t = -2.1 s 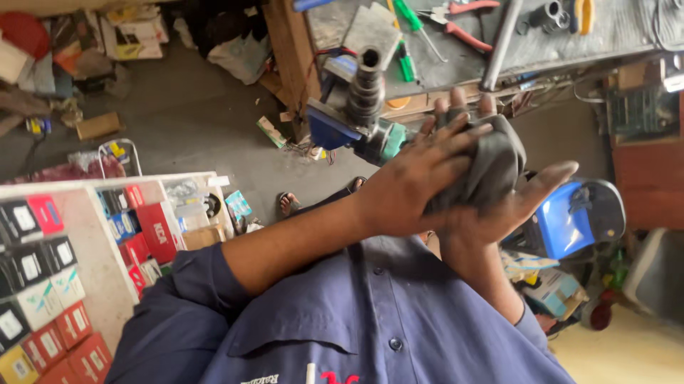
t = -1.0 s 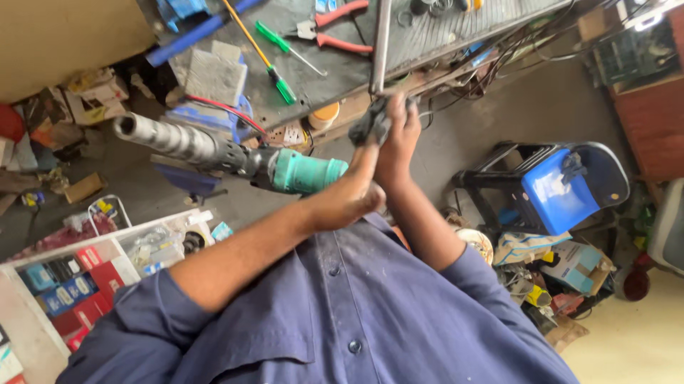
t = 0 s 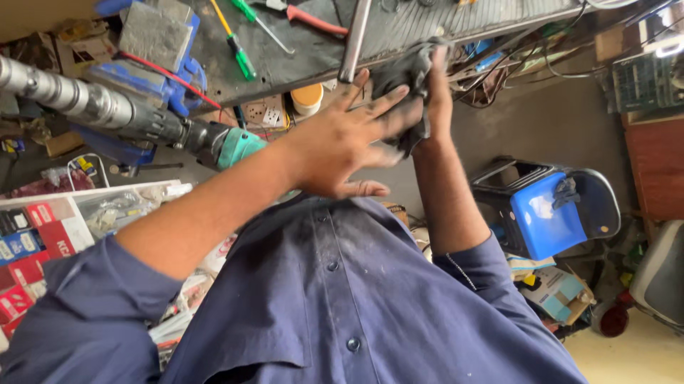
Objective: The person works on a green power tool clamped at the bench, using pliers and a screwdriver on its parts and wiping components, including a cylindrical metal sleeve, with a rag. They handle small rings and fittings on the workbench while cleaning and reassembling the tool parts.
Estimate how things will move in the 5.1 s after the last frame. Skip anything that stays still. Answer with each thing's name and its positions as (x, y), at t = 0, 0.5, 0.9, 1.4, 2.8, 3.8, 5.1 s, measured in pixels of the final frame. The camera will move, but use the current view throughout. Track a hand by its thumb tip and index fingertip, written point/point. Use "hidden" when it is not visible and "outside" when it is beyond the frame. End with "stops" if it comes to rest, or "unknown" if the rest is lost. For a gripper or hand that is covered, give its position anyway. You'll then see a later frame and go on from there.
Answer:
dark grey rag: (406, 87) (368, 50) (405, 87) (331, 79) (234, 42) stops
left hand: (380, 182)/(392, 134) (375, 22)/(357, 36) (423, 87)/(416, 89) (338, 77)/(324, 53) (237, 171)/(237, 161) (286, 149)/(290, 139) (436, 29)/(438, 20)
right hand: (442, 59)/(407, 53) (461, 96)/(343, 81) (478, 126)/(466, 45) (367, 109)/(427, 44) (360, 141)/(357, 128) (363, 160)/(361, 146) outside

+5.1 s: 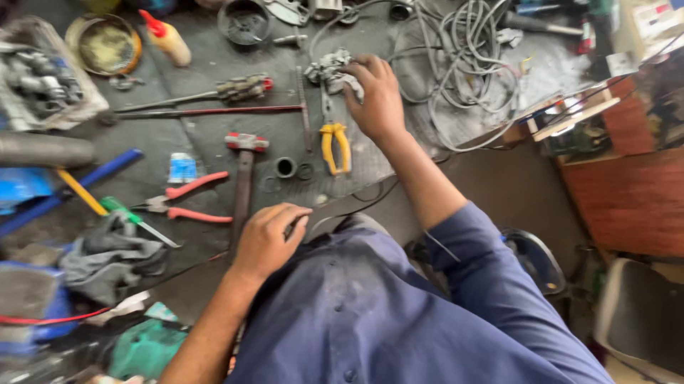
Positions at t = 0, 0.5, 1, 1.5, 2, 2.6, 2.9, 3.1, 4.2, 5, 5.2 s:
stained white rag: (335, 73) (365, 72) (412, 150) (323, 233) (290, 226) (336, 226) (340, 207) (348, 214) (361, 202) (380, 201) (379, 186)
small coil spring: (305, 171) (305, 171) (305, 171) (305, 171) (316, 184) (353, 212) (339, 209) (341, 210) hidden hidden hidden
left hand: (304, 220)/(304, 212) (362, 154)/(356, 138) (384, 172)/(378, 160) (326, 232)/(319, 216) (301, 226)/(296, 212) (350, 231)/(340, 217) (346, 230)/(333, 208) (345, 229)/(335, 212) (345, 221)/(345, 201) (352, 213)/(361, 202) (362, 201)/(364, 188)
right hand: (346, 90)/(346, 75) (398, 70)/(401, 62) (426, 136)/(412, 117) (339, 166)/(329, 154) (330, 185)/(323, 176) (352, 194)/(333, 207) (400, 170)/(397, 179) (388, 186)/(374, 184) (379, 207)/(371, 199) (399, 207)/(395, 196) (380, 199)/(375, 186)

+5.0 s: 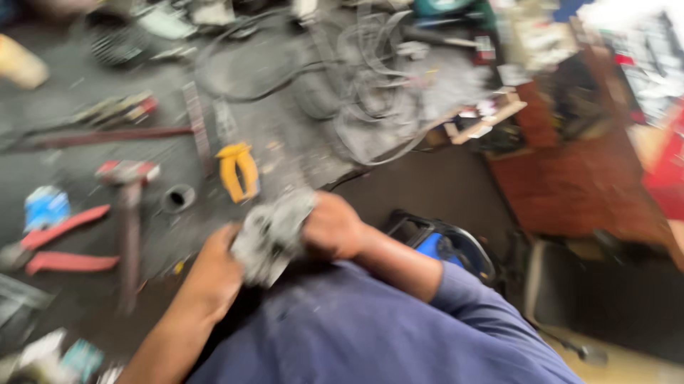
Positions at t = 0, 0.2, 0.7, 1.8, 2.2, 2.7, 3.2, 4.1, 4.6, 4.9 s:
stained white rag: (273, 235) (269, 220) (260, 226) (267, 223) (254, 220) (268, 228) (274, 219) (290, 200) (321, 190) (331, 176)
left hand: (255, 244)/(266, 230) (253, 237)/(252, 223) (262, 240)/(262, 217) (246, 235)/(249, 218) (231, 218)/(229, 198) (259, 233)/(248, 222) (274, 225)/(263, 207) (291, 204)/(284, 181) (308, 199)/(305, 184) (317, 185)/(314, 178)
right hand: (296, 238)/(287, 228) (282, 228)/(276, 214) (291, 227)/(275, 218) (281, 230)/(271, 219) (282, 210)/(285, 203) (277, 218)/(267, 205) (294, 218)/(294, 206) (321, 194)/(321, 188) (337, 185)/(324, 171) (345, 180)/(325, 173)

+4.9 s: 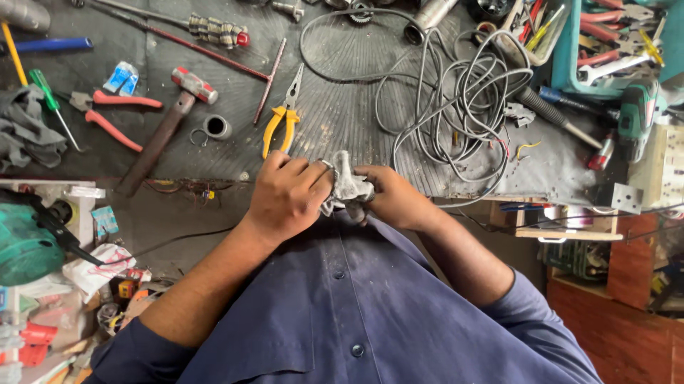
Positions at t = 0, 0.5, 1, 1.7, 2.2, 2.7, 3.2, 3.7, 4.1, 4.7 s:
stained white rag: (345, 187) (352, 184) (384, 179) (410, 149) (412, 165) (399, 172) (382, 158) (341, 123) stops
small coil spring: hidden hidden (372, 179) (219, 154) stops
cylindrical metal sleeve: (217, 127) (217, 127) (217, 127) (217, 127) (215, 121) (274, 180) (313, 180) (319, 183) (332, 170) (340, 147)
left hand: (325, 187)/(326, 178) (327, 180)/(324, 182) (363, 190)/(359, 179) (234, 163)/(197, 131) (231, 126)/(207, 107) (255, 195)/(275, 153) (321, 198)/(290, 135) (336, 201)/(284, 138) (267, 166)/(254, 161) (29, 101)/(37, 98)
right hand: (359, 200)/(346, 182) (369, 198)/(358, 186) (376, 184)/(368, 176) (410, 156)/(413, 125) (429, 144)/(400, 134) (424, 166)/(383, 149) (382, 173)/(369, 151) (343, 210)/(339, 165) (319, 188)/(319, 157) (326, 162)/(338, 132)

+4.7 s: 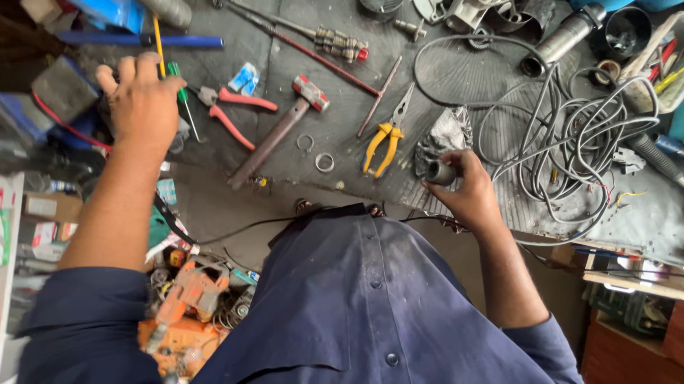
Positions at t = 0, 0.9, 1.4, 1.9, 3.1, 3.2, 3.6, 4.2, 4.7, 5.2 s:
cylindrical metal sleeve: (440, 172) (401, 238) (398, 234) (395, 225) (413, 188) (414, 188) (408, 192) (418, 182) (420, 181) (414, 191)
green bent-tip screwdriver: (183, 98) (185, 102) (170, 88) (329, 220) (396, 192) (396, 192) (393, 194) (395, 184) (391, 190) (396, 196)
left hand: (172, 93)/(178, 90) (177, 88)/(178, 83) (178, 85)/(179, 74) (327, 225)/(330, 211) (366, 219)/(387, 194) (368, 218)/(387, 194) (366, 215)/(386, 194) (363, 207)/(389, 182) (374, 204)/(397, 180) (369, 219)/(389, 195)
right hand: (426, 185)/(444, 157) (399, 258)/(399, 226) (381, 248)/(396, 217) (376, 231)/(401, 209) (405, 203)/(417, 172) (405, 201)/(420, 171) (404, 203)/(413, 181) (415, 193)/(420, 169) (417, 191)/(419, 168) (412, 204)/(418, 188)

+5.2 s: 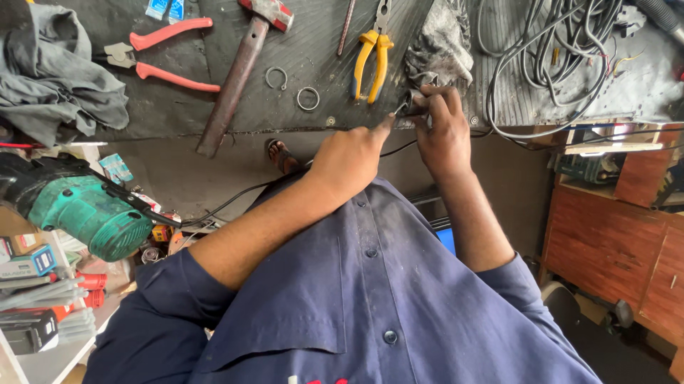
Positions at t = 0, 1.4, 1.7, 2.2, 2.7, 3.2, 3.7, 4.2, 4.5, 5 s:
cylindrical metal sleeve: (416, 102) (419, 87) (420, 68) (417, 104) (419, 77) (418, 102) (419, 103) (423, 91) stops
green bent-tip screwdriver: (395, 112) (397, 93) (389, 86) (396, 106) (405, 77) (380, 122) (394, 104) (388, 103) (400, 102) (387, 112)
left hand: (372, 146)/(388, 113) (373, 124)/(393, 91) (375, 106)/(398, 71) (370, 134)/(386, 110) (378, 112)/(397, 80) (378, 135)/(391, 115) (373, 136)/(391, 104) (375, 131)/(397, 92) (371, 140)/(394, 103) (387, 124)/(398, 104)
right hand: (415, 117)/(421, 98) (412, 102)/(418, 70) (414, 84)/(426, 58) (413, 115)/(422, 98) (418, 91)/(422, 64) (420, 118)/(426, 87) (414, 122)/(421, 84) (424, 103)/(424, 78) (424, 101)/(423, 83) (420, 105)/(430, 80)

